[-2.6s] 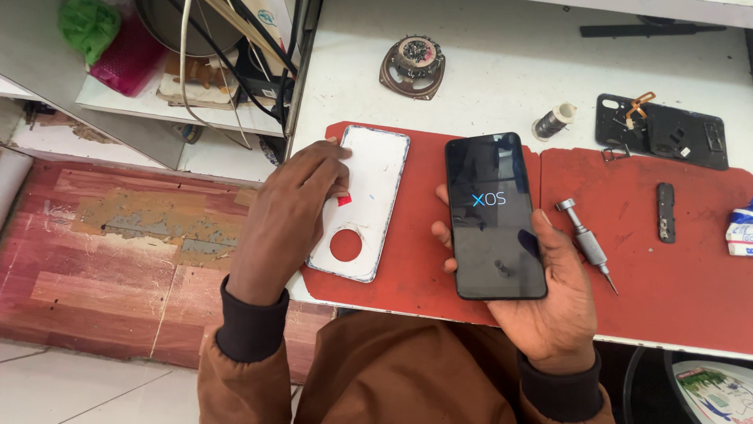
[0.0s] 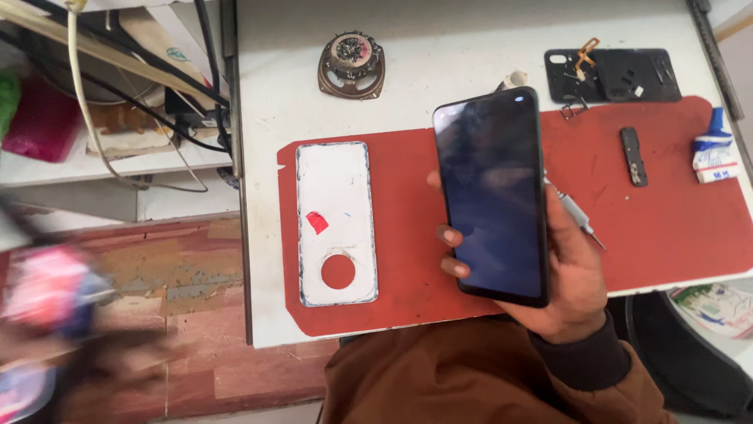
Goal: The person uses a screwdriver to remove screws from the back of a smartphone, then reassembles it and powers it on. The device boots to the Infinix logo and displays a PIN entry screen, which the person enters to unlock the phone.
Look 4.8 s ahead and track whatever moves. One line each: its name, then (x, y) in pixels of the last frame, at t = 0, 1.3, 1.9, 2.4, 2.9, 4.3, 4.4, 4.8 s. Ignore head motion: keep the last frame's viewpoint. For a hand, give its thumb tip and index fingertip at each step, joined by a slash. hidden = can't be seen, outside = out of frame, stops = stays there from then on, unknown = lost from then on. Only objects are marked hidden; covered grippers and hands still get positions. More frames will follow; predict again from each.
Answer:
black Infinix smartphone: (493, 196) (516, 196) (499, 203) (499, 204) (498, 207) (507, 199) (510, 200) (514, 200)
blue and red glue tube with black nozzle: hidden (334, 336) (312, 282) (319, 256) (326, 254) (326, 278) stops
right hand: (562, 180)/(482, 153) (607, 197)/(489, 155) (501, 293)/(489, 161) (522, 294)/(488, 160) (586, 203)/(482, 167) (567, 193)/(497, 160) stops

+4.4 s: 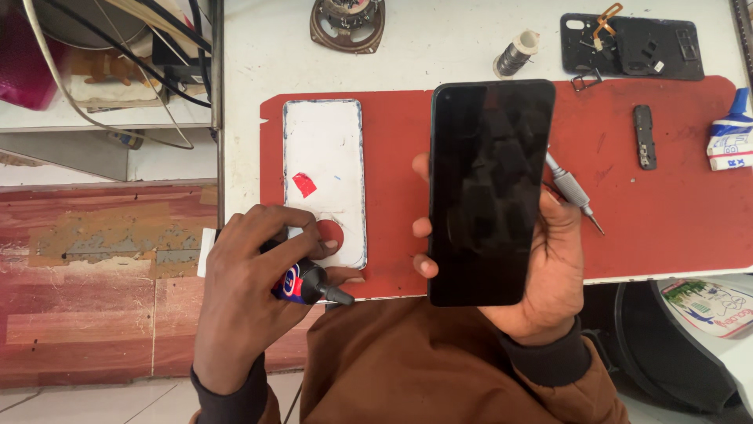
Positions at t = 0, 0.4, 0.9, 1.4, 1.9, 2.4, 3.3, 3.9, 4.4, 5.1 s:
blue and red glue tube with black nozzle: (288, 278) (291, 274) (291, 274) (290, 273) (295, 269) (288, 260) (296, 244) stops
left hand: (354, 276)/(321, 246) (331, 277)/(312, 255) (331, 278)/(315, 254) (346, 262)/(317, 248) (346, 253)/(331, 233) (346, 245)/(321, 199) (339, 229)/(326, 174) (347, 229)/(319, 172) stops

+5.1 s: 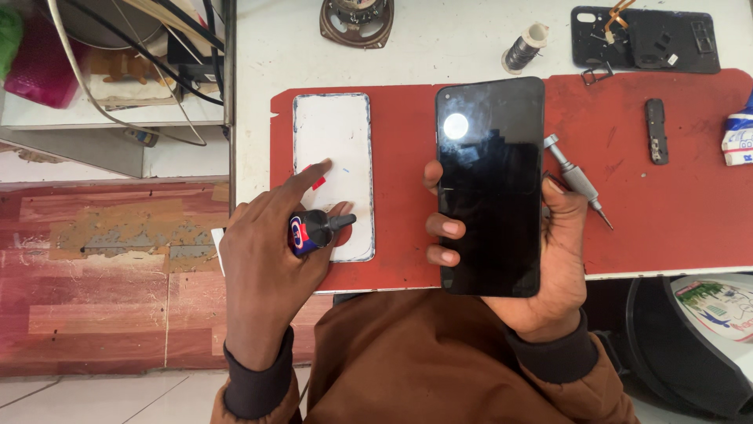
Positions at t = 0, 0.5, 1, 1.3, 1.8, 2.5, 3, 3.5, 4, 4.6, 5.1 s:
black Infinix smartphone: (491, 186) (490, 186) (489, 187) (488, 187) (488, 187) (487, 187) (487, 188) (486, 189) (483, 191) (483, 210) (491, 198)

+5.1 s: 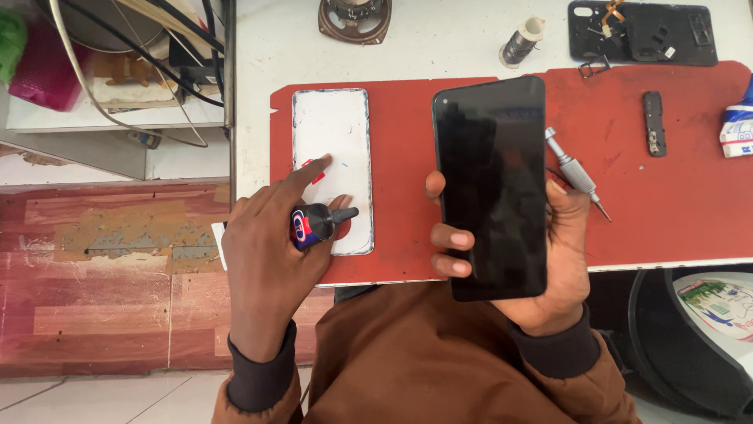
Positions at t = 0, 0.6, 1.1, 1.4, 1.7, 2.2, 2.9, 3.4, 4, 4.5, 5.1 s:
black Infinix smartphone: (493, 188) (476, 191) (476, 192) (479, 192) (479, 195) (474, 188) (473, 174) (454, 152) stops
blue and red glue tube with black nozzle: (302, 226) (394, 247) (422, 240) (367, 218) (316, 198) (324, 206) (330, 200) (328, 200) (332, 197) stops
left hand: (345, 214)/(327, 164) (447, 241)/(445, 153) (471, 258)/(485, 141) (419, 185)/(403, 130) (339, 165)/(339, 148) (376, 170)/(343, 186) (375, 163)/(341, 191) (366, 168)/(341, 190) (369, 165)/(342, 188) (366, 171)/(346, 186) (373, 163)/(347, 188)
right hand: (556, 176)/(467, 148) (540, 178)/(467, 154) (538, 182)/(474, 157) (544, 176)/(459, 151) (548, 182)/(453, 150) (534, 168)/(452, 150) (537, 146)/(451, 127) (505, 126)/(432, 105) (510, 130)/(437, 103) (511, 130)/(439, 102) (510, 130)/(429, 108)

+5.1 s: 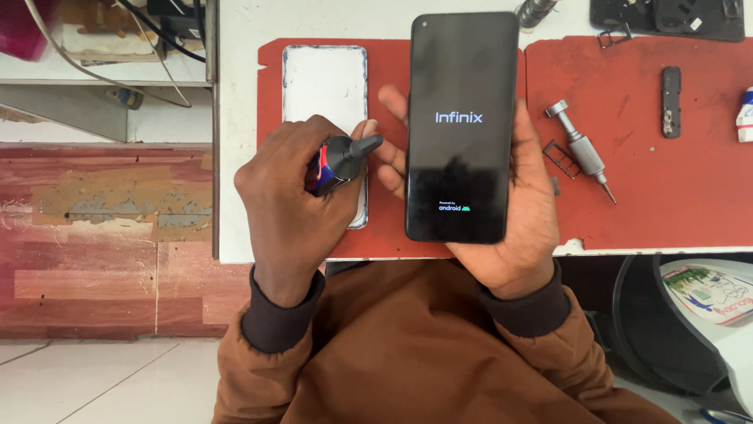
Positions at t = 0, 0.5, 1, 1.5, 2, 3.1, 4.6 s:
black Infinix smartphone: (460, 128) (458, 138) (454, 141) (456, 139) (454, 134) (447, 132) (448, 145)
blue and red glue tube with black nozzle: (326, 165) (329, 166) (330, 167) (329, 167) (329, 166) (332, 165) (334, 183)
left hand: (371, 131)/(341, 158) (370, 139)/(344, 157) (371, 136)/(346, 154) (367, 139)/(343, 154) (369, 135)/(344, 153) (351, 160)/(345, 153) (357, 156)/(375, 84)
right hand: (524, 103)/(437, 73) (526, 103)/(432, 77) (527, 104)/(410, 94) (535, 104)/(419, 93) (534, 107)/(423, 92) (527, 104)/(414, 98) (520, 112)/(424, 113)

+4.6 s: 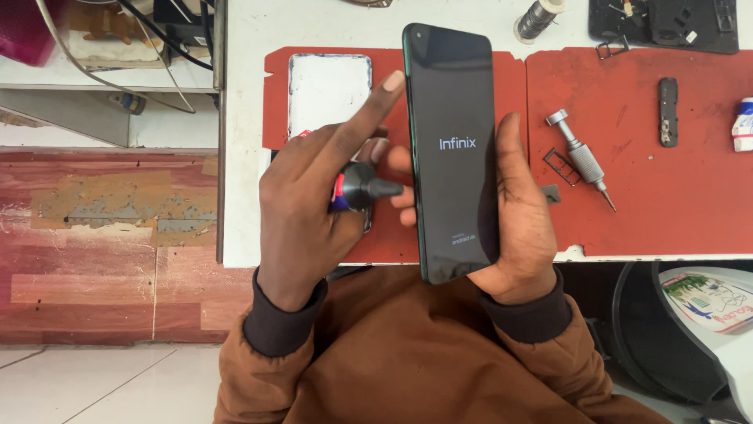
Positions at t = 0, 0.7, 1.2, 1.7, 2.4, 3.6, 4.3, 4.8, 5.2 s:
black Infinix smartphone: (453, 153) (464, 158) (465, 146) (460, 150) (460, 145) (450, 143) (453, 135) (443, 141) (442, 142)
blue and red glue tube with black nozzle: (342, 190) (361, 253) (361, 243) (362, 231) (361, 221) (363, 203) (363, 194) stops
left hand: (365, 164)/(384, 95) (413, 209)/(444, 175) (409, 209)/(436, 162) (405, 192)/(418, 135) (399, 185)/(411, 120) (379, 180)/(398, 107) (381, 178)/(397, 102) (373, 178)/(392, 103) (367, 176)/(389, 99)
right hand: (523, 121)/(430, 122) (531, 124)/(449, 132) (532, 121)/(441, 123) (528, 124)/(443, 134) (530, 124)/(436, 126) (531, 121)/(425, 117) (527, 119)/(433, 107) (528, 118)/(421, 112) (528, 117)/(416, 115)

